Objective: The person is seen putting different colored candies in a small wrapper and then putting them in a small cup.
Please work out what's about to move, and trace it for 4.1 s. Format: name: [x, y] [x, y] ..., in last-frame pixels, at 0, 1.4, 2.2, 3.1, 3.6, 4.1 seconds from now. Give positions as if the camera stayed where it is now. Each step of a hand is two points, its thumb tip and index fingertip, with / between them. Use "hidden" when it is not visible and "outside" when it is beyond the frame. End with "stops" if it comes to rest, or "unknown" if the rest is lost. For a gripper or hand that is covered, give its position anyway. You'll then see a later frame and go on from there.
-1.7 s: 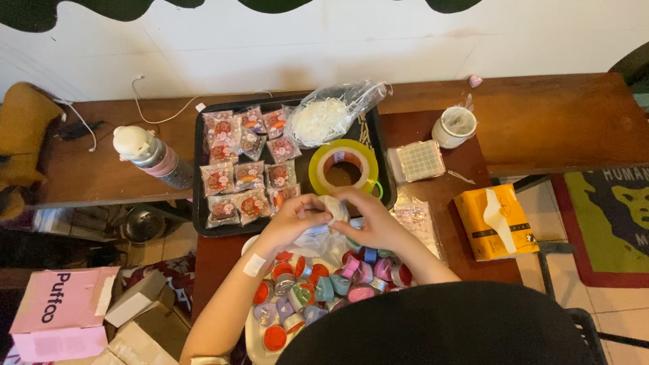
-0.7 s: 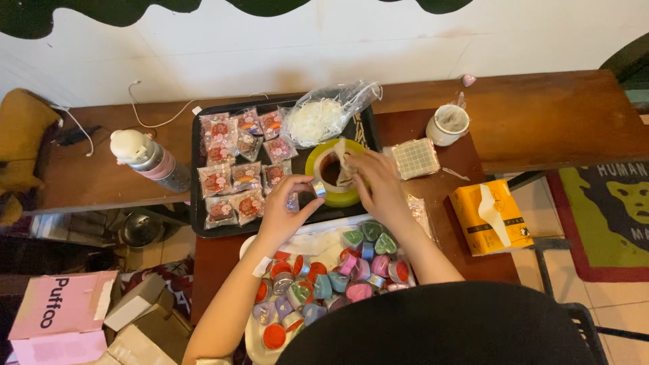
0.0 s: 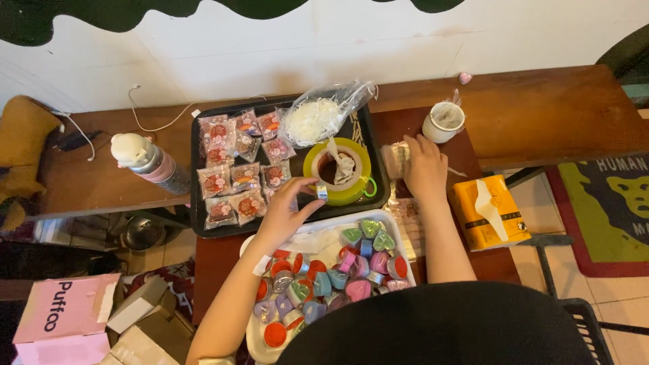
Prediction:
green checked plastic pouch: [400, 159] [407, 173] [418, 173] [334, 190] [323, 203] [313, 198]
stack of pink checked pouches: [398, 160] [396, 151] [401, 148] stops
left hand: [322, 204]/[317, 180] [324, 207]/[320, 183] [325, 208]/[321, 183] [319, 210]/[322, 188] [316, 204]/[316, 184] [312, 203]/[303, 180]
right hand: [409, 161]/[408, 136] [401, 162]/[389, 151] [419, 157]/[406, 153] [341, 194]/[347, 178] [328, 205]/[331, 177] [330, 203]/[337, 178]

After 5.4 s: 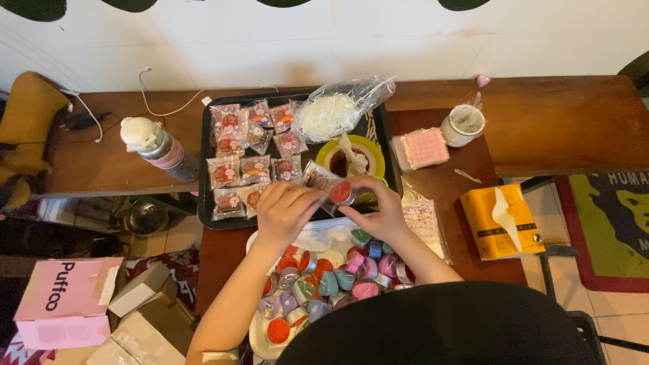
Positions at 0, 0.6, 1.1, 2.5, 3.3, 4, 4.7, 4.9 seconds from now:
round red tealight candle: [342, 192] [330, 202] hidden [317, 199] stops
green checked plastic pouch: [320, 182] [308, 167] [332, 185] [400, 165] [420, 186] [418, 189] [408, 193] [408, 193]
left hand: [319, 199]/[317, 193] [308, 181]/[298, 180] [324, 196]/[317, 190] [330, 200]/[332, 192] stops
right hand: [341, 208]/[354, 183] [337, 215]/[329, 183] [347, 196]/[349, 179] [405, 162]/[405, 156] [416, 188]/[430, 179] [432, 199]/[425, 197] [432, 180]/[434, 172] [432, 147]/[453, 138]

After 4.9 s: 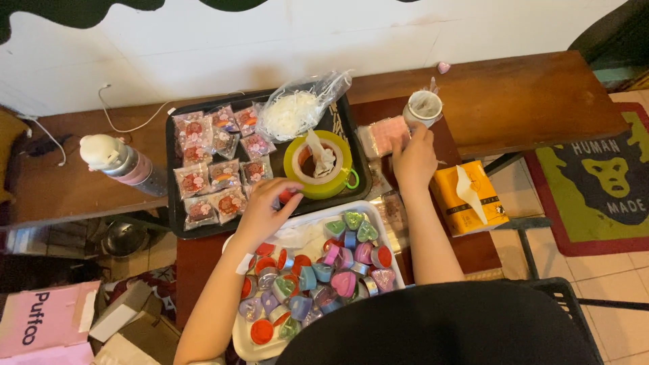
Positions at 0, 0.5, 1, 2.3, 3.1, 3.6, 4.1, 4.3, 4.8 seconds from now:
round red tealight candle: [286, 197] [282, 197] [279, 197] [286, 194] [295, 182] [291, 190] [288, 190] hidden hidden
pink checked plastic pouch: hidden hidden hidden [247, 167] [267, 178] [269, 182] [268, 188] stops
left hand: [299, 196]/[298, 187] [321, 178]/[321, 166] [348, 140]/[352, 145] [251, 172]/[248, 168] [273, 183]/[276, 184] [273, 187]/[279, 187] [276, 192]/[282, 185] [281, 196]/[286, 191] [275, 194]/[271, 178]
right hand: [396, 137]/[414, 126] [395, 136]/[402, 132] [382, 132]/[365, 143] [292, 208]/[275, 191] [297, 196]/[295, 174] [295, 199]/[287, 178] [295, 199]/[290, 178] [294, 200]/[285, 182] [295, 195]/[302, 161]

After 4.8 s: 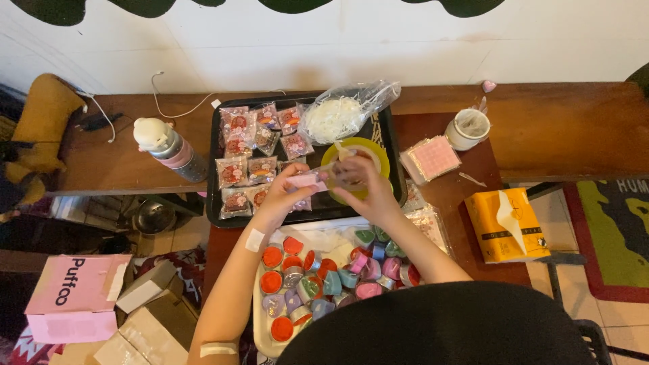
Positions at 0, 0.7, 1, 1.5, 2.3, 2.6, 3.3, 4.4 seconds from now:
pink checked plastic pouch: [307, 182] [321, 196] [332, 193] [333, 196] [333, 195] [334, 193] [241, 146] [246, 146]
left hand: [315, 189]/[312, 173] [318, 186]/[319, 180] [323, 198]/[321, 169] [318, 187]/[321, 171] [318, 186]/[322, 178] [316, 185]/[315, 168] [258, 155]/[254, 151] [337, 218]/[338, 211]
right hand: [336, 193]/[348, 160] [331, 203]/[332, 188] [340, 187]/[339, 181] [346, 183]/[342, 178] [346, 184]/[343, 180] [343, 184]/[346, 171] [342, 185]/[340, 179] [366, 247]/[358, 225]

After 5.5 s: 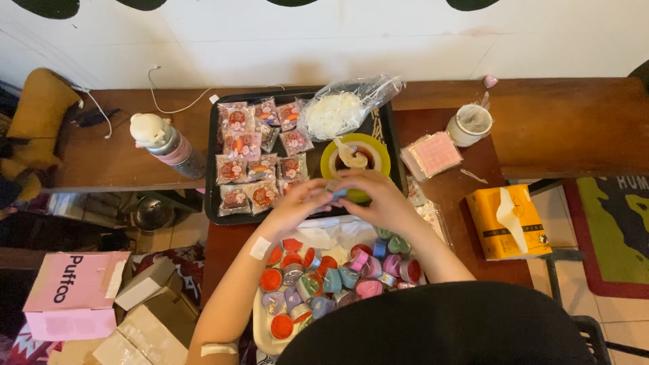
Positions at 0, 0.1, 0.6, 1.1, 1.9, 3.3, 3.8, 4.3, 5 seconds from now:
crumpled white tissue: [352, 156] [352, 156] [348, 171] [345, 193] [342, 195] [317, 144] [340, 163] [343, 181] [340, 174]
green heart-shaped tealight candle: [338, 190] [329, 181] [330, 183] [333, 186] [328, 189] [308, 169] [319, 177] [324, 183] [324, 186]
left hand: [330, 196]/[339, 187] [325, 195]/[329, 178] [331, 200]/[326, 170] [332, 204]/[329, 172] [327, 206]/[326, 176] [314, 184]/[308, 163] [316, 188]/[324, 177] [320, 194]/[331, 184] [318, 195]/[330, 183]
right hand: [339, 208]/[333, 190] [339, 198]/[336, 175] [362, 171]/[362, 168] [350, 188]/[341, 166] [341, 192]/[333, 173] [368, 165]/[363, 150] [380, 153]/[361, 147] [354, 184]/[352, 173] [357, 179]/[347, 156]

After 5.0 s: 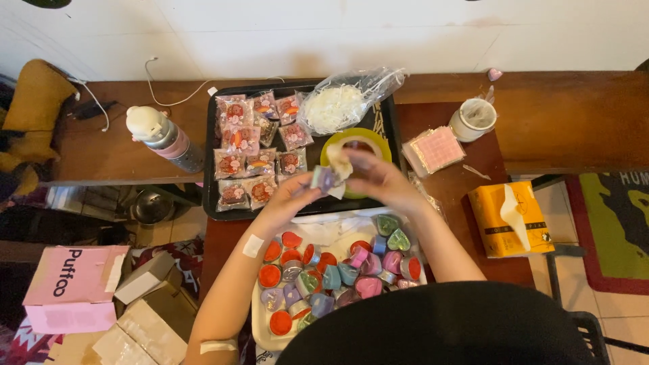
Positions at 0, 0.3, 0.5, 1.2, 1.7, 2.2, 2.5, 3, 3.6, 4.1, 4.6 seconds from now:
crumpled white tissue: [339, 167] [346, 169] [344, 172] [347, 187] [350, 184] [336, 188] [336, 188] [343, 163] [344, 170] stops
stack of pink checked pouches: [434, 150] [434, 150] [434, 150] [434, 150] [434, 150] [434, 150] [434, 150] [434, 150] [434, 150] [423, 158] [423, 159]
left hand: [316, 189]/[328, 177] [329, 203]/[338, 179] [330, 199]/[329, 168] [329, 202]/[323, 172] [331, 201]/[329, 173] [328, 197]/[332, 193] [324, 191]/[332, 183] [318, 185]/[318, 163] [321, 188]/[321, 163] [326, 190]/[330, 165] [326, 191]/[331, 167]
right hand: [356, 172]/[346, 149] [356, 176]/[351, 167] [348, 183]/[345, 164] [335, 201]/[330, 173] [342, 198]/[334, 173] [337, 205]/[328, 184] [346, 197]/[325, 179] [358, 166]/[358, 150] [393, 140]/[393, 138] [438, 147]/[448, 128] [432, 137]/[432, 144]

